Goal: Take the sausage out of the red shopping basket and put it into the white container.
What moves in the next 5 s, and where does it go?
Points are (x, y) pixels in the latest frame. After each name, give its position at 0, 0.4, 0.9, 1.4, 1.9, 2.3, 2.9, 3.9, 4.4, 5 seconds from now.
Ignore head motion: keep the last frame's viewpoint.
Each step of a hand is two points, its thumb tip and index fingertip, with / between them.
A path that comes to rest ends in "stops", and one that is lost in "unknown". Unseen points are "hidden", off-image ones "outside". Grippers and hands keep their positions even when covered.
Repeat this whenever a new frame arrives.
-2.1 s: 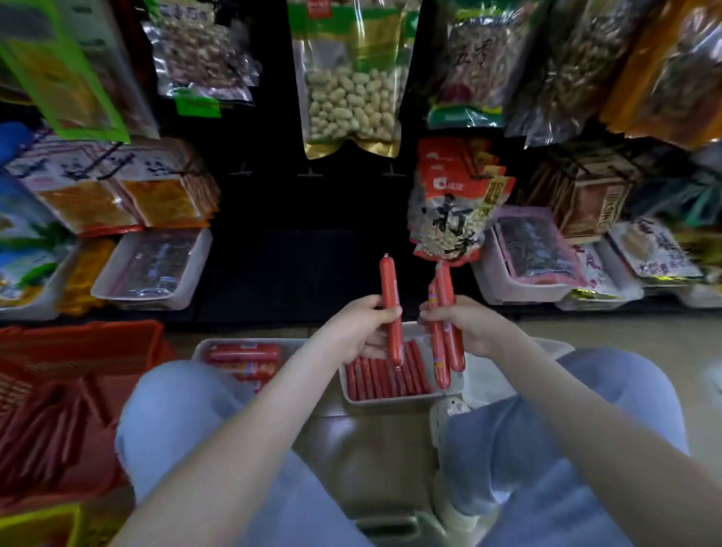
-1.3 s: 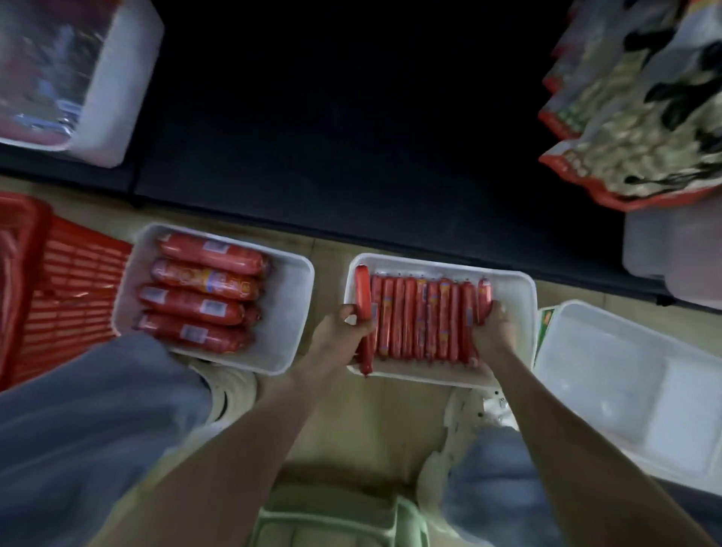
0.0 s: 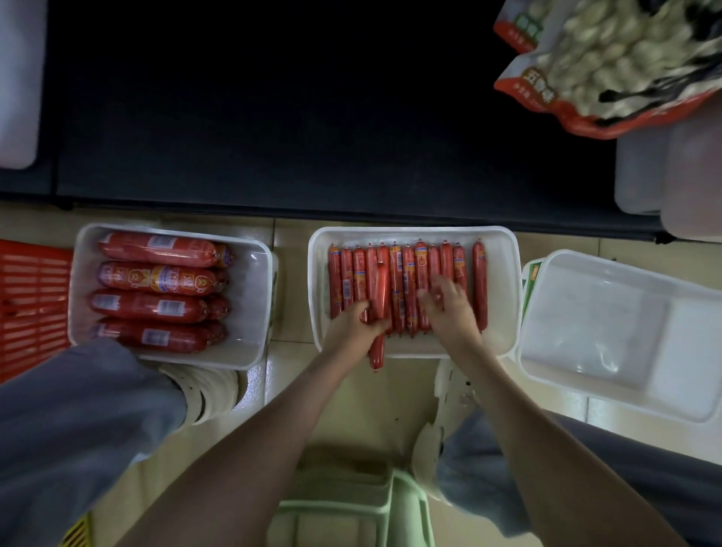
thin red sausage: (380, 314) (479, 277) (481, 283) (481, 296) hidden hidden hidden hidden hidden hidden
bunch of thin red sausages: hidden hidden hidden hidden hidden hidden outside (3, 328) outside hidden
left hand: (392, 321)/(386, 307) (387, 314)/(387, 282) (363, 323)/(362, 286) (337, 320)/(325, 272) unknown
right hand: (419, 292)/(430, 274) (476, 300)/(488, 260) (465, 301)/(486, 261) (423, 308)/(439, 259) outside unknown

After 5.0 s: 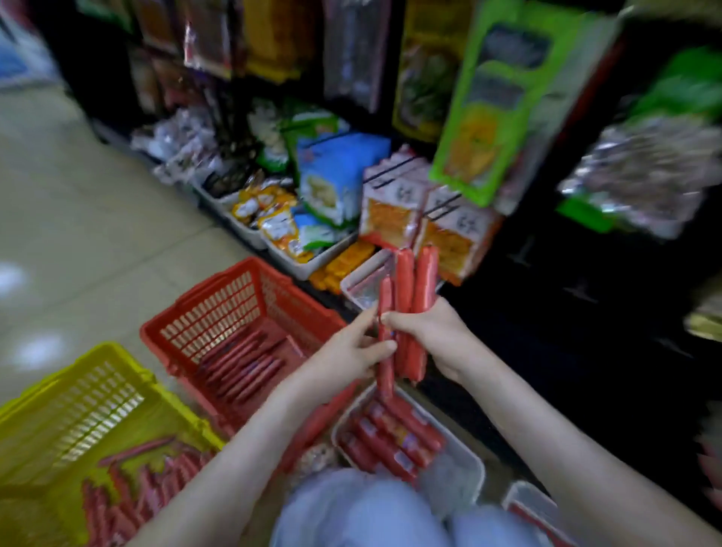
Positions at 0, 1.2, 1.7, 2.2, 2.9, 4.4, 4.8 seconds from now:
bunch of thin red sausages: (407, 320) outside outside outside (524, 546) hidden hidden
left hand: (397, 350)/(400, 300) outside/(619, 534) outside/(543, 524) outside/(512, 517) outside/(504, 502) (168, 407)/(157, 380) (223, 398)/(223, 386)
right hand: (385, 320)/(385, 309) outside outside outside outside/(537, 539) (289, 371)/(276, 329) (304, 390)/(294, 372)

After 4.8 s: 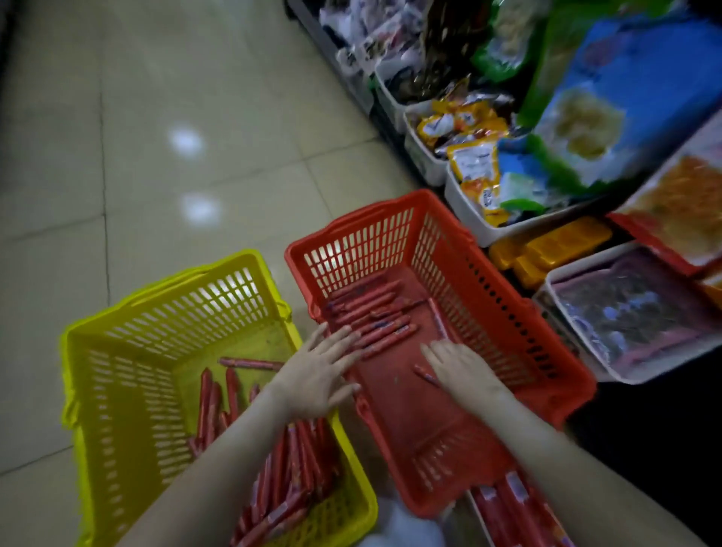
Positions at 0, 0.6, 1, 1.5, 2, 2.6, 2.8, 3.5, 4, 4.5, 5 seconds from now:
bunch of thin red sausages: (408, 341) (402, 348) (408, 348) (404, 365) (395, 348) (406, 356) (412, 344) hidden hidden hidden outside
left hand: (357, 384)/(356, 360) (347, 364)/(350, 360) stops
right hand: (443, 401)/(436, 371) (401, 368)/(401, 352) (444, 341)/(445, 330) (416, 372)/(401, 345) (377, 357)/(367, 326) (401, 373)/(393, 366) (396, 363)/(391, 344) unknown

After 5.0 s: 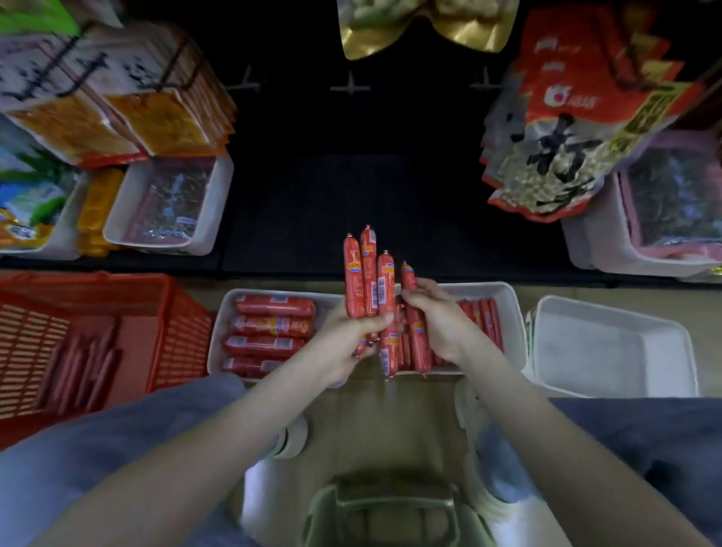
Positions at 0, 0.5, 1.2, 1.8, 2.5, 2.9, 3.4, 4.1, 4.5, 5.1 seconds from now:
bunch of thin red sausages: (384, 305) (360, 332) (402, 328) (394, 331) (412, 332) (421, 332) (423, 335) (423, 335) hidden hidden
left hand: (393, 323)/(386, 299) (379, 336)/(375, 320) (411, 344)/(407, 326) (407, 345)/(405, 333) (410, 342)/(403, 336) (412, 351)/(405, 322) (398, 344)/(396, 313) (359, 303)/(349, 272) (181, 286)/(150, 251) outside
right hand: (401, 296)/(401, 287) (430, 341)/(431, 319) (417, 328)/(415, 323) (408, 320)/(413, 312) (440, 342)/(442, 318) (442, 333)/(451, 310) (436, 349)/(451, 317) (398, 308)/(405, 283) (246, 285)/(251, 237) outside

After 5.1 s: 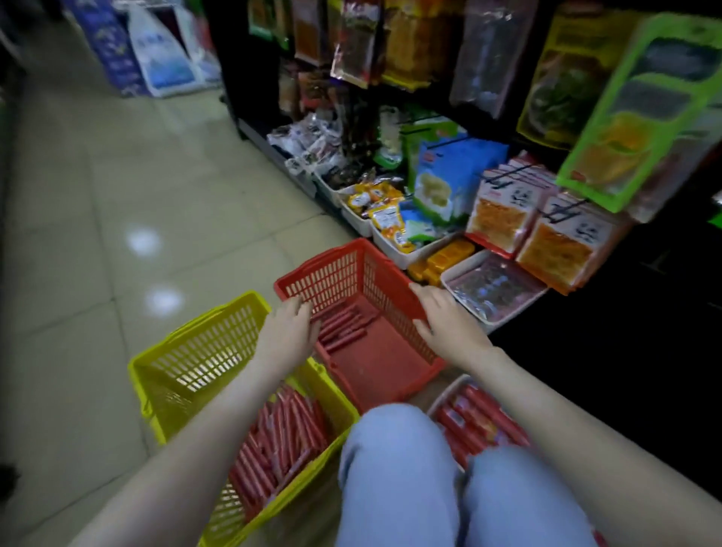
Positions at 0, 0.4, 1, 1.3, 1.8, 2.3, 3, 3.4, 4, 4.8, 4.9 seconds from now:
bunch of thin red sausages: (344, 330) (344, 330) (344, 330) (342, 327) (359, 348) (368, 326) (648, 344) outside outside outside outside
left hand: (317, 324)/(304, 320) (320, 330)/(315, 331) (308, 328)/(311, 332) (309, 328)/(313, 332) (308, 328)/(312, 333) (310, 332)/(310, 333) (632, 367)/(611, 313) outside outside outside outside
right hand: (412, 315)/(412, 277) (370, 332)/(361, 301) (359, 373)/(345, 341) (341, 349)/(328, 315) (359, 358)/(348, 347) (370, 331)/(363, 312) (612, 360)/(634, 335) outside outside outside outside

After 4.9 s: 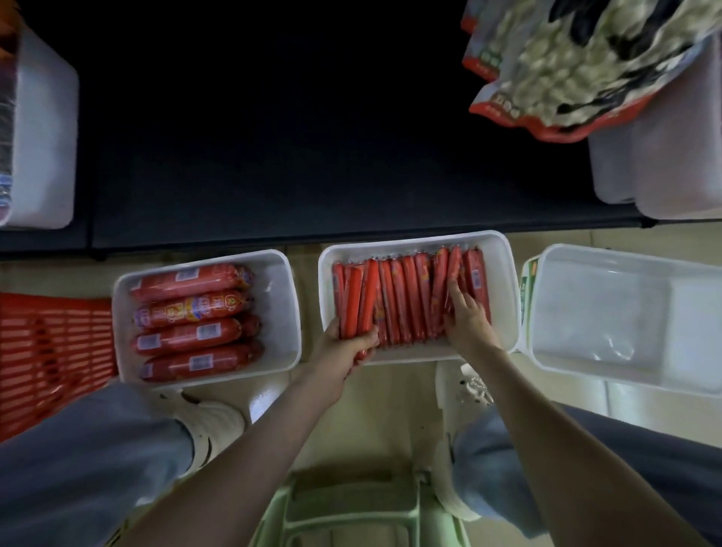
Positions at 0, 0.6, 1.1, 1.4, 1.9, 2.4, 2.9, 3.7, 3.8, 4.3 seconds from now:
bunch of thin red sausages: (386, 300) (376, 304) (392, 299) (383, 307) (457, 291) (470, 298) (470, 298) hidden hidden hidden
left hand: (382, 337)/(371, 320) (390, 333)/(379, 315) (402, 323)/(396, 311) (387, 323)/(384, 326) (404, 333)/(394, 298) (370, 329)/(359, 303) (179, 281)/(159, 235) outside outside outside
right hand: (449, 316)/(455, 271) (424, 308)/(438, 277) (461, 294)/(467, 269) (466, 301)/(482, 273) (473, 302)/(480, 265) (464, 319)/(484, 276) (244, 251)/(247, 201) outside outside (16, 403)/(17, 400)

